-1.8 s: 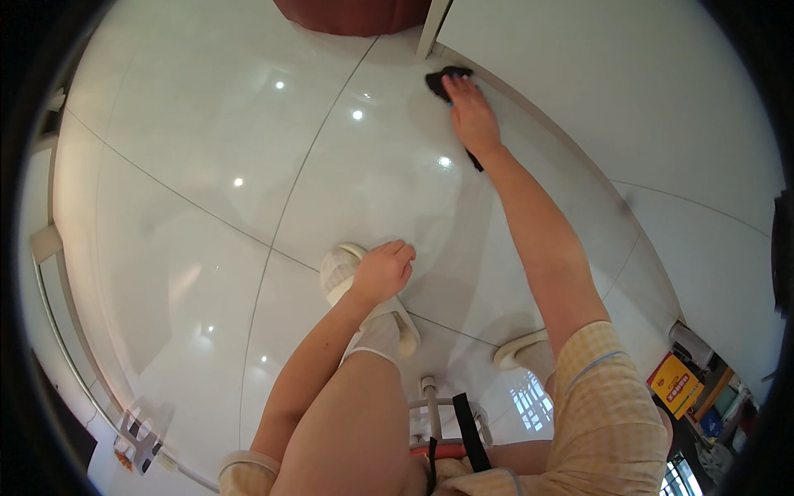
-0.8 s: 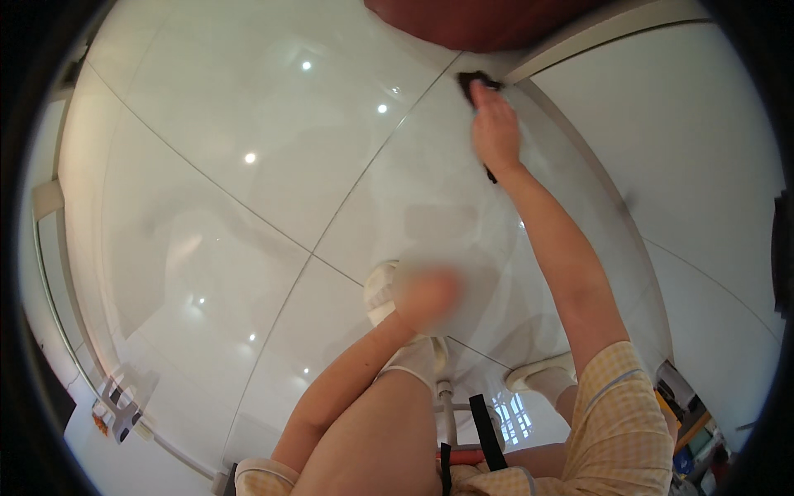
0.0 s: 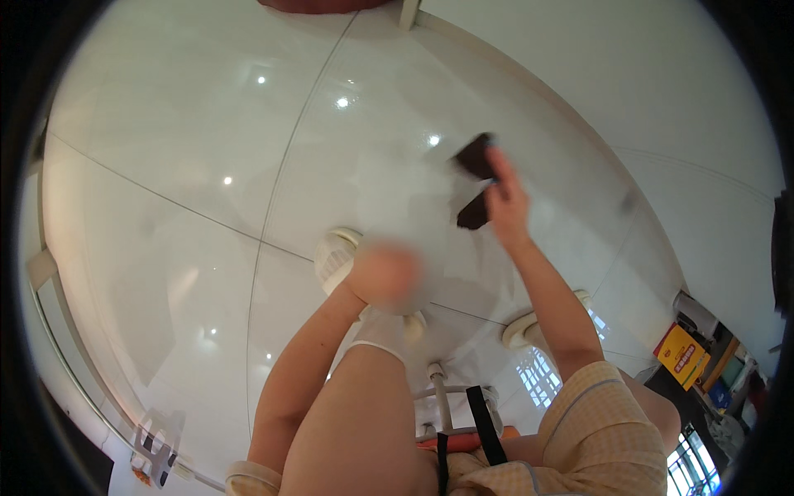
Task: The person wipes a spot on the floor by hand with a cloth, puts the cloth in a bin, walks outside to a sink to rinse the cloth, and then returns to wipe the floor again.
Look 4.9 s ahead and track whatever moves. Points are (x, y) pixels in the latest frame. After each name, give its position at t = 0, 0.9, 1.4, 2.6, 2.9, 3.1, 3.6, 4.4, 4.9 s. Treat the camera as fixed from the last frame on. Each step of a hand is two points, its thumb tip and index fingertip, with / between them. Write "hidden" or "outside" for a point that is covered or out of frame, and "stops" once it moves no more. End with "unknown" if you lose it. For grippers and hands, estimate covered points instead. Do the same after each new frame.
dark brown cloth: (481, 174) (447, 200) (582, 187) (452, 158) (407, 214) (472, 207) (531, 300) (583, 291) (511, 227)
left hand: (404, 273)/(406, 271) (404, 274)/(407, 269) (403, 273)/(408, 270) (404, 272)/(407, 269) (401, 273)/(407, 271) (411, 264)/(416, 263) (433, 246)/(435, 238) (406, 276)/(402, 273) (405, 291)/(407, 288)
right hand: (492, 190)/(490, 156) (461, 210)/(464, 180) (581, 176)/(602, 170) (459, 169)/(456, 140) (419, 218)/(404, 194) (481, 203)/(485, 175) (548, 295)/(544, 270) (586, 289)/(598, 284) (500, 240)/(522, 219)

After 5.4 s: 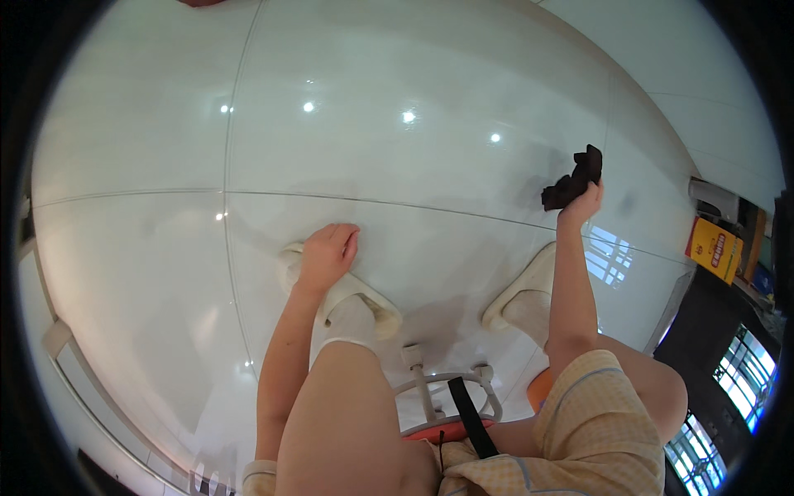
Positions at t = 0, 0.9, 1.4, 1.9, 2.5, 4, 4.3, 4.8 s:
dark brown cloth: (576, 180) (515, 124) (340, 115) (444, 75) (299, 212) (509, 83) (423, 120) (543, 179)
left hand: (353, 234)/(355, 230) (354, 236)/(353, 234) (353, 240)/(355, 235) (351, 248)/(350, 244) (356, 255)/(353, 253) (361, 266)/(360, 261) (357, 259)/(357, 255) (351, 233)/(353, 227)
right hand: (580, 178)/(583, 164) (518, 125)/(536, 103) (360, 130)/(344, 103) (432, 77)/(450, 47) (327, 206)/(296, 199) (509, 88)/(510, 61) (429, 141)/(424, 108) (543, 188)/(556, 168)

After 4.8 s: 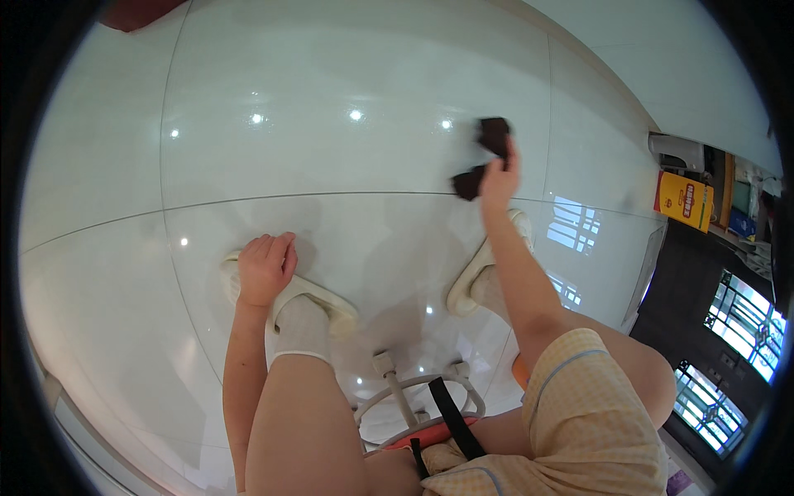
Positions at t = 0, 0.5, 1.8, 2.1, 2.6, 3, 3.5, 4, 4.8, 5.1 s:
dark brown cloth: (489, 154) (486, 145) (282, 202) (463, 154) (531, 167) (283, 158) (500, 102) (251, 222) (159, 178) (188, 261)
left hand: (286, 246)/(286, 239) (287, 240)/(289, 235) (294, 233)/(295, 229) (290, 238)/(290, 234) (290, 237)/(291, 234) (289, 237)/(291, 233) (292, 243)/(291, 242) (295, 251)/(295, 247) (300, 268)/(297, 267) (307, 281)/(301, 281)
right hand: (490, 163)/(501, 140) (471, 151)/(494, 133) (300, 216)/(275, 200) (474, 161)/(477, 134) (523, 162)/(538, 156) (303, 178)/(287, 150) (488, 93)/(508, 81) (275, 224)/(246, 211) (175, 188)/(155, 183) (195, 265)/(179, 272)

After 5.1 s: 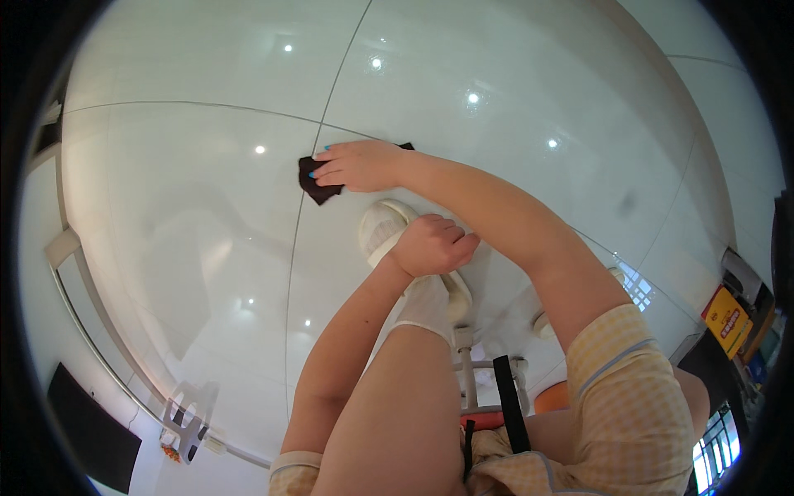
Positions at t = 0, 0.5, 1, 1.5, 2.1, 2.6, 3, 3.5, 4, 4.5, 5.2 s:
dark brown cloth: (335, 172) (537, 145) (575, 230) (603, 268) (510, 186) (613, 240) (561, 167) (433, 256) (422, 120) (446, 269) (363, 206)
left hand: (463, 243)/(461, 241) (449, 237)/(449, 231) (418, 258)/(418, 247) (439, 263)/(442, 257) (431, 282)/(434, 278) (437, 285)/(439, 283) (437, 288)/(437, 288) (435, 290)/(434, 290) (434, 300)/(431, 301) (435, 305)/(430, 306) (433, 308)/(428, 309)
right hand: (340, 179)/(320, 179) (542, 137)/(536, 109) (593, 223)/(594, 205) (617, 267)/(623, 262) (493, 203)/(513, 178) (614, 241)/(629, 233) (548, 168)/(568, 149) (446, 263)/(428, 260) (424, 134)/(412, 103) (466, 274)/(447, 261) (376, 219)/(348, 213)

